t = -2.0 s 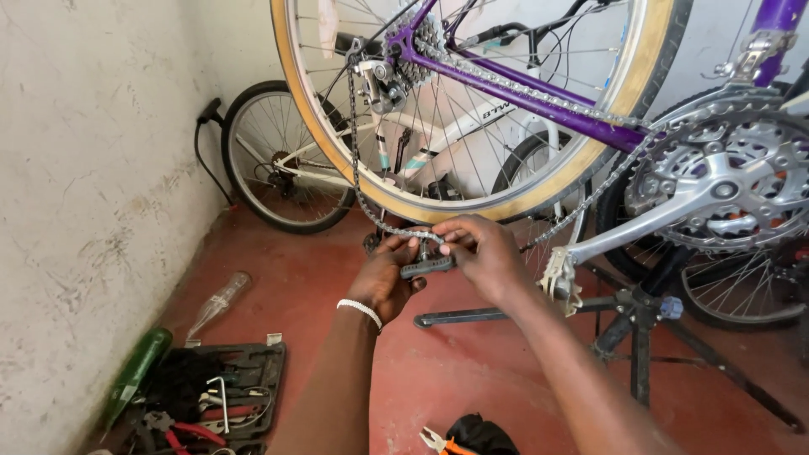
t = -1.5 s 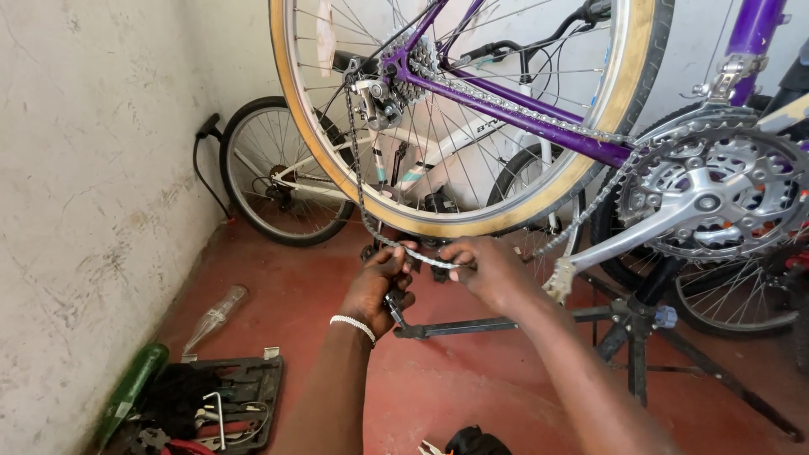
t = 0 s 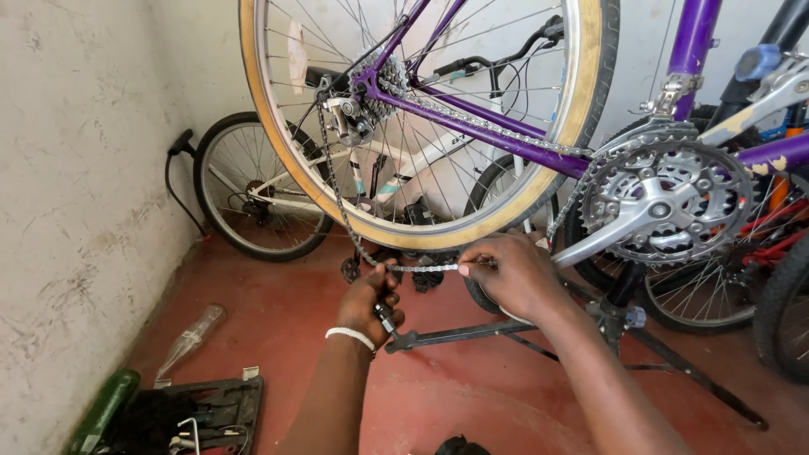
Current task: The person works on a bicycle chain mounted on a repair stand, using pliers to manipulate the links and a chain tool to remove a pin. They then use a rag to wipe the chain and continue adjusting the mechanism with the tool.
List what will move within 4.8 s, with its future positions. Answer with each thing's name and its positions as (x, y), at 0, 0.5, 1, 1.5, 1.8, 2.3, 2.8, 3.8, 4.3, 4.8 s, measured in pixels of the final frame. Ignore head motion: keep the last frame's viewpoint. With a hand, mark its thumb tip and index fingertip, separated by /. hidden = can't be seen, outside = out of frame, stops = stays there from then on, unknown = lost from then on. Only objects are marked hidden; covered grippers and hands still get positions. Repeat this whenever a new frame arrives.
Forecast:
chain tool with grey T-handle: (384, 317) (465, 300) (463, 277) (440, 292) (431, 275) (461, 276) (457, 292) (417, 316) (404, 317) (403, 309)
silver bicycle chain: (432, 268) (432, 268) (442, 256) (437, 270) (443, 266) (438, 270) (439, 273) (406, 288) (399, 292) (404, 285)
left hand: (377, 264)/(391, 262) (447, 267)/(449, 283) (456, 251)/(462, 266) (443, 279)/(451, 294) (411, 284)/(436, 299) (465, 285)/(466, 289) (450, 289)/(464, 283) (413, 300)/(426, 304) (403, 306)/(420, 303) (399, 299)/(415, 295)
right hand: (468, 271)/(465, 268) (466, 262)/(454, 255) (476, 253)/(470, 246) (461, 272)/(451, 268) (462, 272)/(457, 264) (467, 267)/(464, 260) (461, 278)/(458, 269) (425, 294)/(419, 287) (413, 304)/(407, 301) (425, 300)/(415, 289)

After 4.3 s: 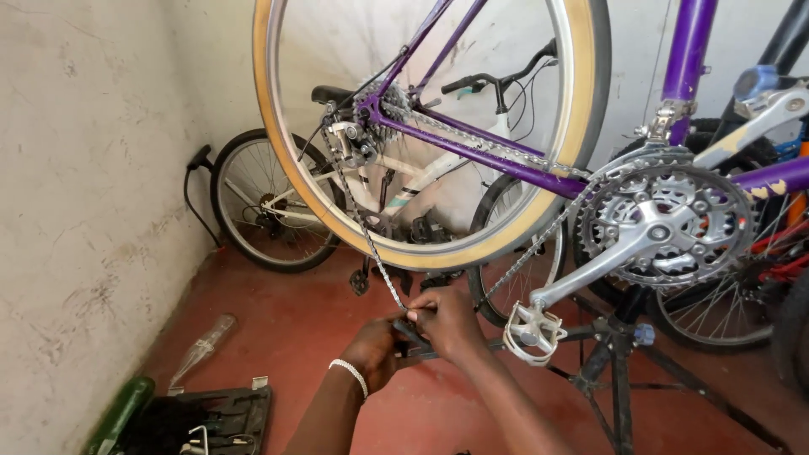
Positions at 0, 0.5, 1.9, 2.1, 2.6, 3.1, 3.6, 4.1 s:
chain tool with grey T-handle: (408, 331) (407, 323) (407, 284) (408, 285) (410, 288) (410, 295) (430, 293) (438, 287)
silver bicycle chain: (403, 306) (408, 300) (400, 263) (400, 263) (397, 262) (404, 265) (408, 266) (417, 260)
left hand: (407, 320)/(425, 318) (403, 313)/(419, 309) (410, 265)/(426, 261) (414, 264)/(428, 260) (415, 262)/(418, 267) (419, 275)/(424, 268) (432, 269)/(420, 273) (439, 302)/(436, 265)
right hand: (417, 318)/(411, 316) (428, 315)/(419, 304) (412, 298)/(425, 323) (421, 290)/(422, 317) (423, 292)/(429, 303) (424, 295)/(420, 306) (445, 284)/(442, 265) (453, 284)/(444, 266)

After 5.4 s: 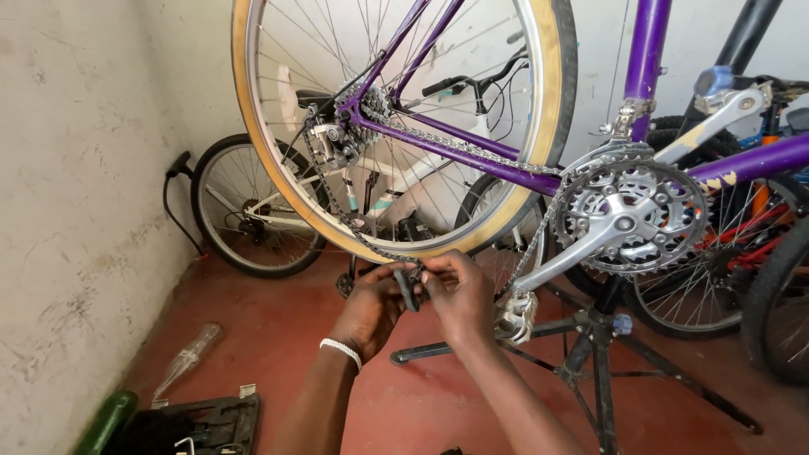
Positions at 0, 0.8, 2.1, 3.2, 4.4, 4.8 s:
chain tool with grey T-handle: (408, 284) (400, 293) (394, 283) (398, 275) (392, 278) (424, 261)
silver bicycle chain: (402, 258) (387, 263) (423, 278) (404, 260) (374, 266) (384, 259)
left hand: (401, 286)/(414, 263) (409, 261)/(408, 279) (387, 252)/(410, 283) (386, 247)/(410, 257) (401, 265)/(414, 275) (404, 251)/(421, 262)
right hand: (426, 276)/(427, 265) (417, 277)/(415, 260) (413, 294)/(390, 301) (385, 287)/(420, 278) (400, 292)/(405, 285) (418, 268)/(430, 269)

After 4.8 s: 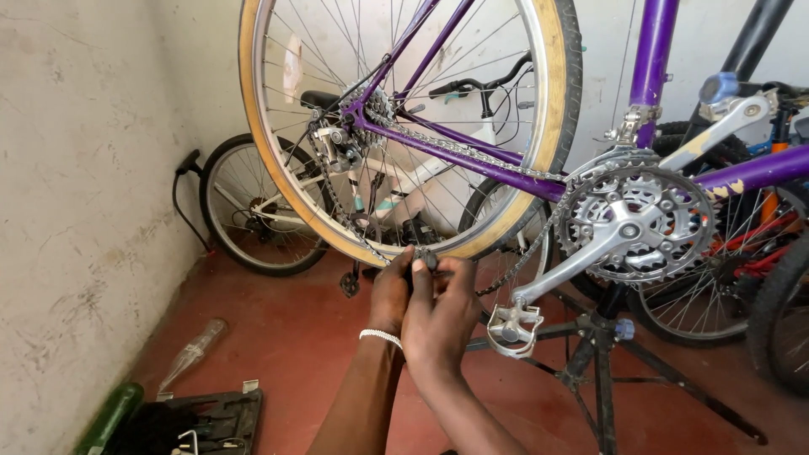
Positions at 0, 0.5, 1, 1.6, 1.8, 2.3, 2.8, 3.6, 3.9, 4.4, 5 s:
chain tool with grey T-handle: (425, 262) (414, 260) (414, 273) (404, 273) (397, 275) (408, 274) (415, 272) (401, 276) (382, 277) (399, 287) (398, 278)
silver bicycle chain: (386, 259) (376, 264) (384, 263) (426, 264) (422, 266) (389, 263) (394, 264) (425, 269) (366, 258) (395, 264) (392, 265)
left hand: (405, 251)/(422, 263) (390, 255)/(402, 258) (405, 252)/(411, 267) (393, 251)/(411, 265) (390, 256)/(397, 285) (403, 249)/(418, 255) (412, 260)/(420, 274) (390, 245)/(411, 250) (373, 243)/(401, 247) (382, 256)/(397, 278) (413, 292)/(414, 291)
right hand: (419, 269)/(431, 269) (404, 257)/(413, 296) (428, 265)/(414, 307) (428, 268)/(398, 281) (414, 273)/(386, 291) (393, 288)/(433, 293) (416, 277)/(429, 275) (390, 289)/(410, 309) (411, 270)/(417, 272) (415, 272)/(414, 263) (423, 274)/(419, 262)

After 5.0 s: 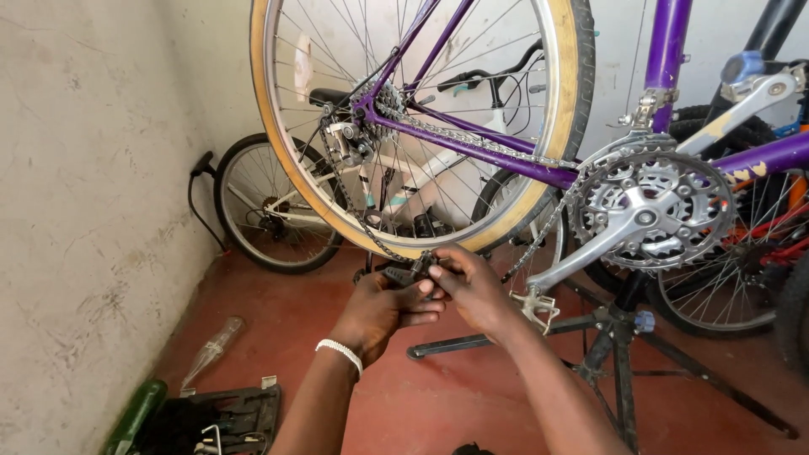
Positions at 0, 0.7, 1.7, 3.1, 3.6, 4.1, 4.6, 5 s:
chain tool with grey T-handle: (411, 272) (418, 268) (426, 271) (433, 273) (435, 274) (433, 274) (437, 271) (447, 261)
silver bicycle chain: (404, 259) (403, 250) (401, 251) (412, 255) (421, 256) (415, 254) (403, 243) (409, 236)
left hand: (426, 286)/(427, 284) (433, 284)/(427, 271) (414, 245)/(427, 276) (457, 296)/(437, 271) (458, 286)/(427, 270) (457, 288)/(428, 266) (459, 291)/(435, 255) (468, 277)/(448, 258)
right hand: (435, 268)/(432, 256) (431, 269)/(436, 252) (439, 269)/(437, 243) (445, 271)/(445, 252) (446, 270)/(449, 258) (445, 263)/(446, 253) (459, 261)/(450, 252) (461, 256)/(458, 248)

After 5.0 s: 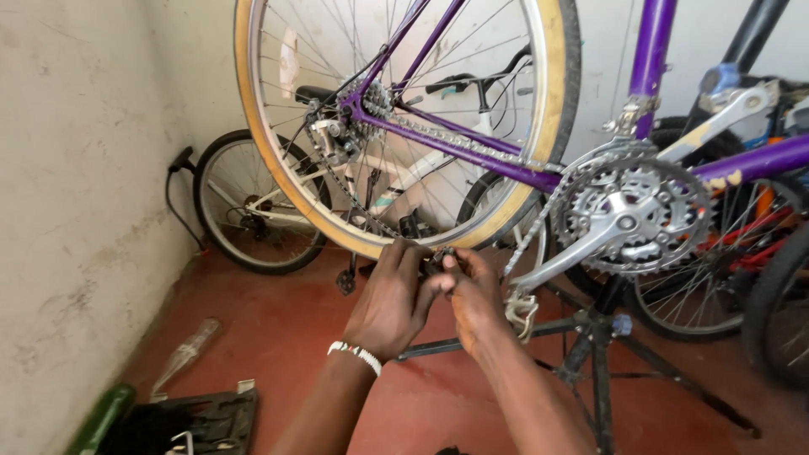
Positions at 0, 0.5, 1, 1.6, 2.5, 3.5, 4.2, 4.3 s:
chain tool with grey T-handle: (432, 263) (449, 261) (437, 264) (438, 264) (423, 285) (419, 279) stops
silver bicycle chain: (394, 238) (448, 239) (433, 242) (431, 244) (418, 261) (412, 251) (407, 257) (398, 261)
left hand: (452, 280)/(433, 261) (437, 233)/(447, 276) (443, 274)/(436, 260) (445, 276)/(427, 259) (411, 271)/(415, 271) (410, 267)/(409, 253) (409, 256)/(426, 280) (408, 250)/(426, 288)
right hand: (446, 259)/(443, 250) (457, 245)/(452, 234) (453, 256)/(453, 241) (449, 255)/(449, 243) (442, 267)/(439, 261) (427, 259)/(421, 256) (431, 266)/(433, 264) (432, 267)/(433, 265)

